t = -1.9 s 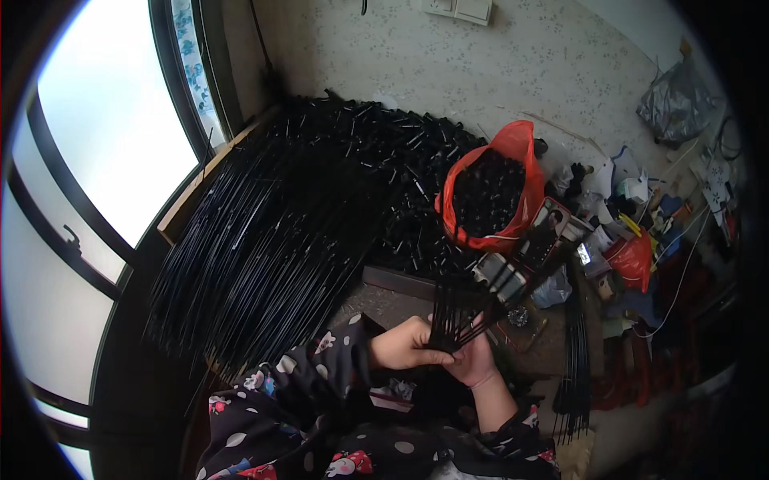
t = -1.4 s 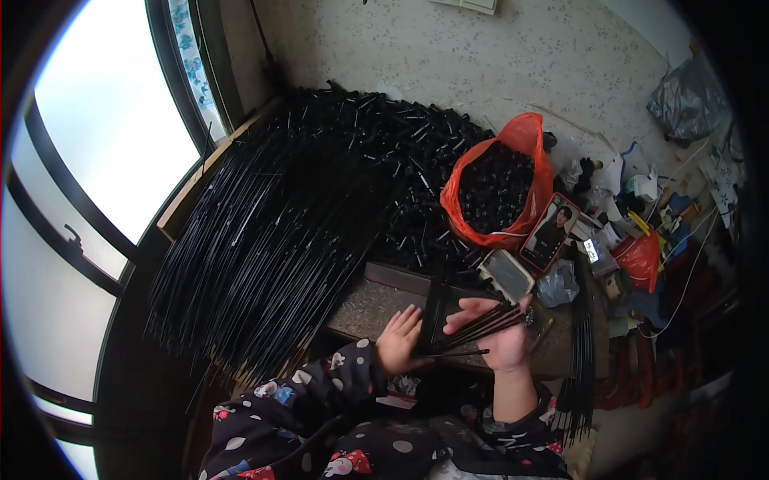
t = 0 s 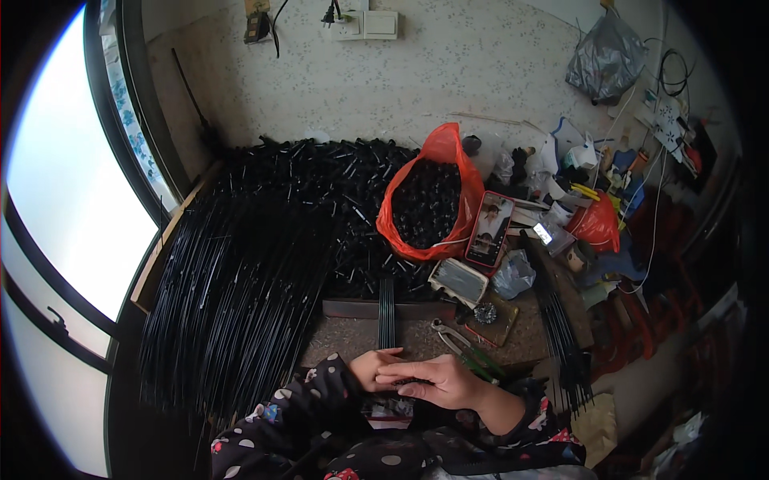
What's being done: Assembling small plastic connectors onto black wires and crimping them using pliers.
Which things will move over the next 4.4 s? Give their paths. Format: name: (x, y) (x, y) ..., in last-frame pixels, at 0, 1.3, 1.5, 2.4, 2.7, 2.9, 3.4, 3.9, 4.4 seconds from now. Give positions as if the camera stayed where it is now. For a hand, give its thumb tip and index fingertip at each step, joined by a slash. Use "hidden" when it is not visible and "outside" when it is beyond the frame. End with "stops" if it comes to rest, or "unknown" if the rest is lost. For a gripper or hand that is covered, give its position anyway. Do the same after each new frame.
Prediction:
thin metal tie wire: hidden hidden (444, 283) (426, 345) (425, 347) (425, 347) (421, 352) (421, 356) (400, 365)
left hand: (394, 392)/(410, 379) (406, 370)/(418, 355) (403, 359)/(413, 342) (419, 364)/(423, 348) (421, 367)/(426, 349) (419, 366)/(425, 349) (416, 367)/(423, 349) (424, 372)/(431, 352) (421, 374)/(423, 360)
right hand: (400, 390)/(389, 367) (457, 284)/(457, 281) (444, 294)/(439, 289) (447, 355)/(431, 344) (452, 360)/(435, 347) (453, 361)/(434, 348) (439, 356)/(426, 350) (445, 362)/(429, 358) (415, 366)/(401, 347)

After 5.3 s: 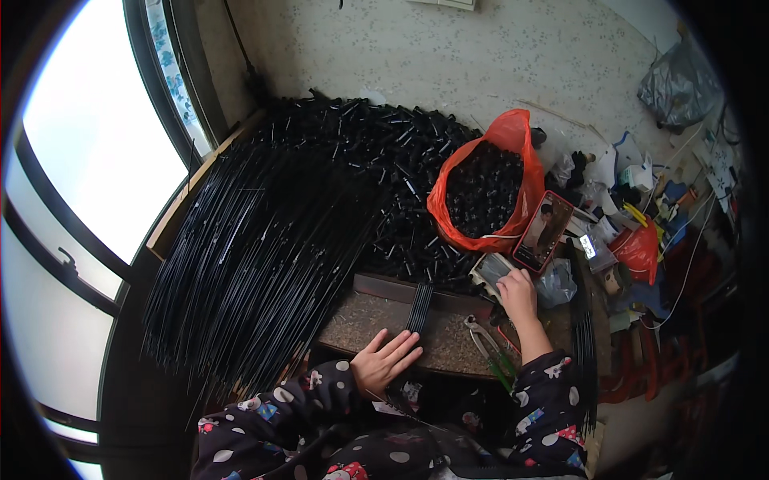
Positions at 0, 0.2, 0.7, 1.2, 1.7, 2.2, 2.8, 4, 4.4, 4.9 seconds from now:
thin metal tie wire: (405, 415) (394, 403) (400, 425) (405, 449) hidden hidden hidden hidden hidden hidden
thin metal tie wire: hidden (488, 272) (437, 291) (431, 291) (429, 291) (430, 289) (428, 290) hidden (437, 288) (429, 292)
right hand: (499, 286)/(501, 282) (489, 277)/(490, 275) (454, 298)/(447, 294) (448, 291)/(440, 288) (445, 292)/(438, 289) (449, 287)/(440, 285) (443, 290)/(436, 289) (500, 280)/(502, 277) (460, 293)/(454, 288) (456, 297)/(449, 294)

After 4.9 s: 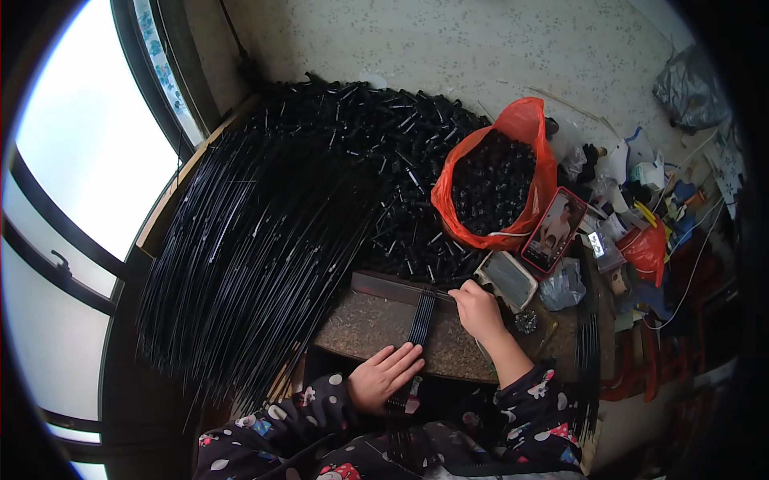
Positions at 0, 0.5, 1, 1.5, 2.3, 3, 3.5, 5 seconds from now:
bundle of black umbrella ribs: (408, 365) (411, 366) (411, 366) (410, 366) (479, 442) (464, 357) (415, 398) (426, 412)
thin metal tie wire: (431, 292) (427, 290) (441, 291) (428, 290) hidden hidden (431, 344) (441, 368)
left hand: (399, 402)/(422, 358) (399, 402)/(424, 359) (400, 401)/(423, 356) (405, 404)/(422, 356) (424, 401)/(445, 374) (435, 378)/(473, 378) (443, 353)/(451, 349) (427, 227)/(422, 217)
right hand: (460, 298)/(453, 295) (448, 293)/(449, 294) (475, 293)/(462, 287) (447, 287)/(444, 284) outside (565, 310)/(548, 299) (418, 379)/(406, 371) (446, 373)/(442, 370)

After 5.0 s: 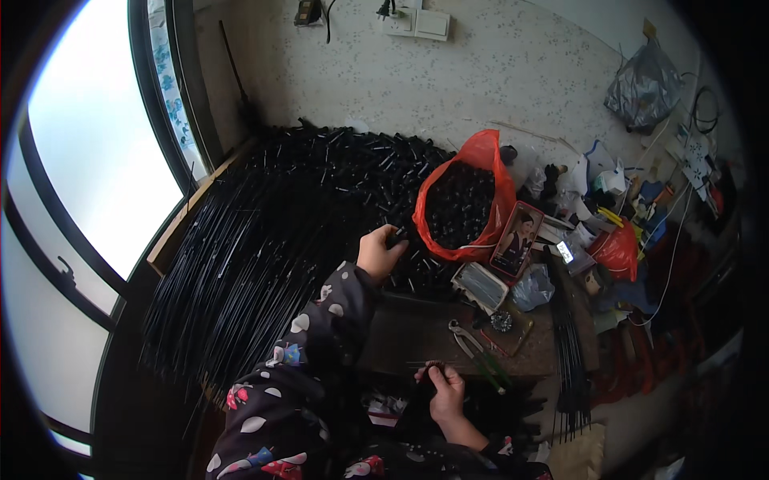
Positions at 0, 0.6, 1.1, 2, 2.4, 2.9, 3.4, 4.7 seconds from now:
bundle of black umbrella ribs: (417, 406) (403, 415) (400, 420) (398, 415) (396, 414) (392, 416) (395, 414) (397, 420)
thin metal tie wire: (427, 364) (409, 373) (406, 375) (401, 374) (397, 376) (388, 376) (396, 378) (403, 381)
short black plastic connector: (398, 236) (364, 329) (397, 368) (393, 369) (391, 371) (389, 372) (394, 370) (396, 384)
black plastic tube connector: (392, 241) (355, 327) (363, 363) (358, 369) (361, 375) (357, 373) (356, 334) (394, 358)
left hand: (405, 243)/(401, 235) (385, 334)/(385, 331) (388, 377)/(394, 365) (387, 384)/(390, 367) (391, 382)/(391, 369) (383, 384)/(387, 375) (386, 347)/(405, 337) (398, 377)/(392, 367)
right hand: (432, 368)/(428, 366) (406, 376)/(405, 373) (409, 380)/(414, 373) (403, 378)/(409, 371) (403, 379)/(403, 375) (396, 387)/(383, 382) (397, 384)/(392, 382) (399, 390)/(397, 388)

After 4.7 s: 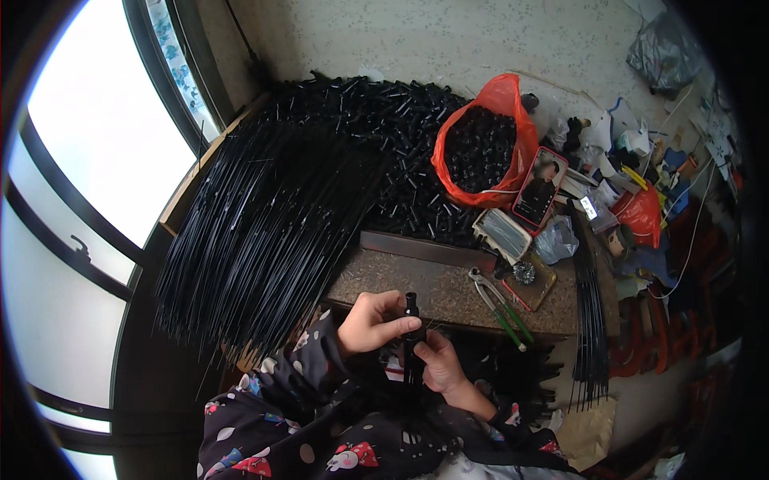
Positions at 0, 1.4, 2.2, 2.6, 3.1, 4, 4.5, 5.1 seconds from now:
bundle of black umbrella ribs: (413, 374) (402, 384) (404, 359) (409, 348) (407, 339) (396, 292) (371, 295) (382, 296)
green-handled pliers: (500, 307) (500, 307) (500, 307) (500, 307) (500, 307) (476, 313) (453, 366) (431, 364)
black plastic tube connector: (411, 306) (436, 342) (420, 313) (418, 304) (412, 308) (411, 264) (384, 271) (389, 275)
left hand: (415, 325)/(410, 316) (412, 356)/(409, 353) (420, 343)/(417, 323) (426, 343)/(428, 311) (425, 333)/(428, 324) (432, 332)/(416, 240) (415, 353)/(390, 231) (407, 357)/(413, 288)
right hand: (416, 342)/(414, 340) (429, 364)/(417, 360) (419, 342)/(424, 330) (415, 333)/(426, 323) (416, 331)/(432, 304) (474, 358)/(477, 349) (486, 382)/(472, 387) (426, 400)/(422, 384)

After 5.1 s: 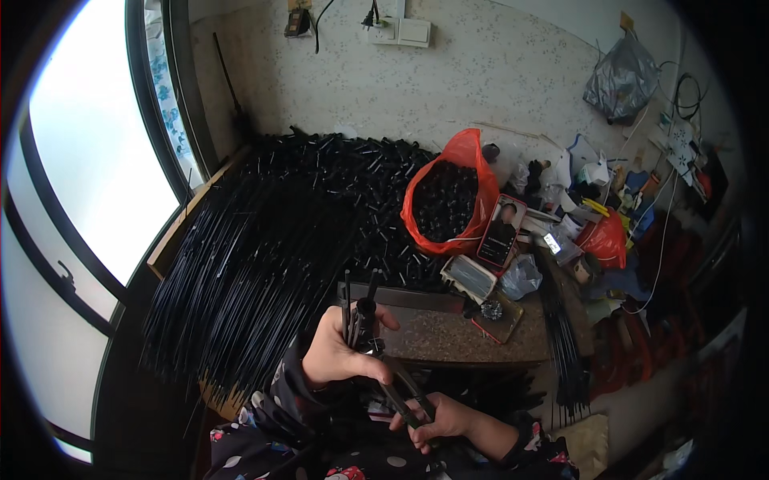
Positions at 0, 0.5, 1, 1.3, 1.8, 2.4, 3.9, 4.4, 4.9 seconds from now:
bundle of black umbrella ribs: (361, 334) (360, 328) (354, 329) (353, 333) (351, 324) (334, 324) (355, 328) (369, 326) (369, 328)
green-handled pliers: (408, 395) (420, 381) (423, 389) (413, 387) (420, 376) (435, 345) (443, 360) (419, 389) (495, 299)
black plastic tube connector: (365, 316) (376, 308) (372, 310) (359, 307) (359, 300) (341, 303) (376, 316) (387, 315) (378, 331)
left hand: (385, 382)/(386, 327) (394, 385)/(390, 324) (398, 355)/(383, 326) (401, 347)/(385, 326) (386, 342)/(373, 307) (351, 342)/(356, 332) (399, 374)/(387, 318) (415, 356)/(399, 327) (416, 352)/(400, 314)
right hand: (407, 426)/(401, 414) (418, 414)/(420, 387) (427, 411)/(403, 385) (401, 417)/(399, 406) (417, 405)/(418, 384) (470, 367)/(461, 361) (441, 376)/(446, 347) (417, 414)/(400, 400) (485, 323)/(490, 316)

